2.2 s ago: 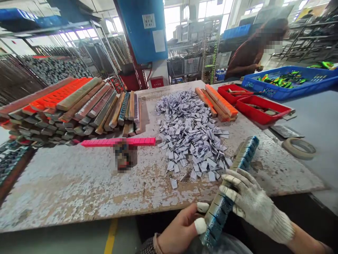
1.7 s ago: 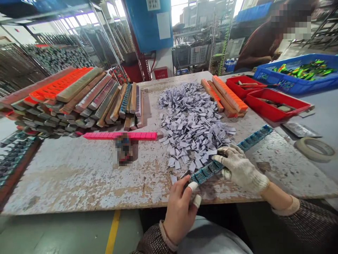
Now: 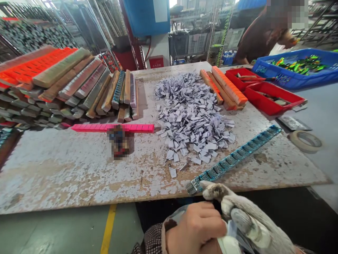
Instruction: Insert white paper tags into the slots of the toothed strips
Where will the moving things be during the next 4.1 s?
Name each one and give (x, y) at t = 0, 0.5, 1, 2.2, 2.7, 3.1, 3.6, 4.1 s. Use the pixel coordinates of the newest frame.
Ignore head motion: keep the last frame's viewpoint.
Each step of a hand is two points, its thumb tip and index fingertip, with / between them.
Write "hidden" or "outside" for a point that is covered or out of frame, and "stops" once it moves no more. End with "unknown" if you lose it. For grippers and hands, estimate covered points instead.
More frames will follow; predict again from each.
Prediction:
white paper tag: (231, 229) (216, 212) (208, 183) hidden hidden hidden hidden hidden
white paper tag: hidden hidden hidden (207, 182) (234, 224) (227, 213) hidden hidden
left hand: (234, 237)/(208, 235) (216, 219)/(205, 220) (207, 198)/(200, 188) (206, 182)/(204, 185) (237, 235)/(210, 234) (231, 221)/(216, 230) (172, 158)/(170, 154) (173, 164)/(177, 160)
right hand: (225, 196)/(217, 185) (219, 192)/(208, 179) (213, 183)/(212, 186) (211, 177)/(211, 179) unknown

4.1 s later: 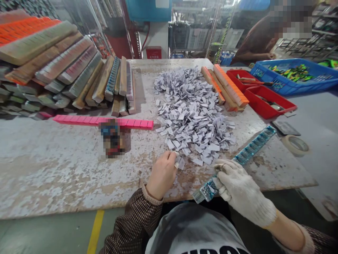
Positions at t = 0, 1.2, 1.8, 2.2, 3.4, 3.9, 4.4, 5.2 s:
teal toothed strip: (238, 162) (250, 164) (245, 161) (245, 161) (239, 161) (242, 158) (246, 161) (247, 158)
white paper tag: (177, 159) (217, 190) (235, 210) (238, 196) hidden hidden hidden hidden
white paper tag: hidden hidden hidden hidden hidden (234, 176) (239, 186) (255, 215)
left hand: (174, 164)/(178, 160) (216, 192)/(209, 190) (241, 219)/(215, 223) (224, 194)/(214, 189) (209, 160)/(208, 160) (227, 180)/(231, 183) (230, 195)/(235, 190) (269, 231)/(234, 233)
right hand: (217, 177)/(218, 180) (230, 174)/(214, 164) (243, 210)/(233, 193) (245, 188)/(232, 179) (223, 170)/(222, 173) (236, 172)/(228, 166) (244, 181)/(235, 176) (255, 205)/(243, 195)

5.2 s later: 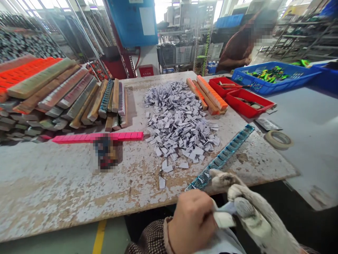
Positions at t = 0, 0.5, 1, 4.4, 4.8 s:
teal toothed strip: (222, 157) (222, 158) (222, 162) (212, 171) (214, 170)
white paper tag: (227, 209) (221, 181) (213, 170) hidden hidden
white paper tag: hidden hidden hidden (215, 203) (213, 173)
left hand: (231, 219)/(209, 227) (215, 203)/(206, 192) (199, 199)/(198, 185) (216, 218)/(202, 212) (195, 208)/(193, 192)
right hand: (229, 200)/(222, 193) (225, 174)/(220, 171) (213, 165)/(212, 167) (213, 193)/(209, 187) (216, 171)/(216, 174)

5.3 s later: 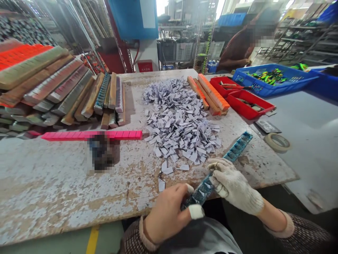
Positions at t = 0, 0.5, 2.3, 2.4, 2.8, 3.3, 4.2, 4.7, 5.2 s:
teal toothed strip: (214, 178) (214, 180) (214, 178) (214, 175) (214, 180) (212, 181) (211, 184) (212, 183) (214, 181)
white paper tag: hidden hidden (222, 204) (225, 198) hidden hidden hidden hidden hidden
white paper tag: hidden hidden hidden hidden hidden hidden (209, 183) (210, 195) (216, 198)
left hand: (198, 205)/(192, 195) (189, 162)/(192, 157) (222, 209)/(213, 218) (223, 202)/(214, 212) (202, 152)/(203, 148) (200, 152)/(201, 152) (199, 187)/(201, 189) (213, 199)/(195, 210) (219, 200)/(198, 210)
right hand: (212, 176)/(211, 180) (231, 177)/(227, 178) (223, 185)/(212, 176) (228, 184)/(217, 174) (221, 176)/(221, 177) (216, 175)/(215, 178) (215, 180)/(213, 182) (218, 179)/(208, 171) unknown

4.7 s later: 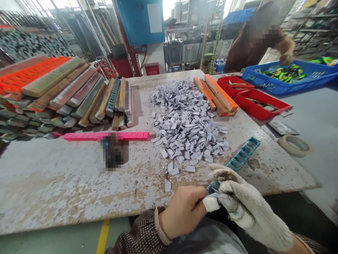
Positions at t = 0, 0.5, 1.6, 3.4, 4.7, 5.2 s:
teal toothed strip: (218, 185) (220, 183) (218, 184) (215, 188) (212, 194) (211, 192)
white paper tag: (215, 197) (221, 200) hidden hidden hidden hidden
white paper tag: hidden hidden (181, 163) (225, 192) hidden hidden
white paper tag: hidden hidden hidden hidden (215, 189) (229, 204)
left hand: (218, 202)/(201, 211) (225, 203)/(203, 211) (182, 170)/(181, 161) (203, 189)/(194, 191) (216, 192)/(204, 196) (237, 215)/(208, 217)

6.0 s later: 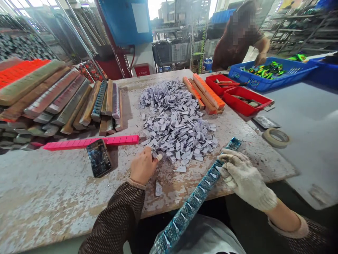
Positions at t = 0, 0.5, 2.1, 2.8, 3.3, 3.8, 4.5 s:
white paper tag: (155, 154) (157, 155) (223, 207) (223, 174) (223, 163) hidden hidden
white paper tag: hidden hidden hidden hidden hidden (169, 163) (192, 171)
left hand: (157, 156)/(152, 153) (156, 159)/(158, 156) (228, 218)/(201, 226) (186, 172)/(184, 167) (165, 159)/(165, 160) (168, 165)/(167, 162) (193, 173)/(191, 171)
right hand: (223, 168)/(224, 170) (219, 165)/(219, 169) (226, 199)/(221, 191) (232, 165)/(225, 155) (226, 162)/(226, 166) (221, 160)/(223, 165) (211, 172)/(214, 172)

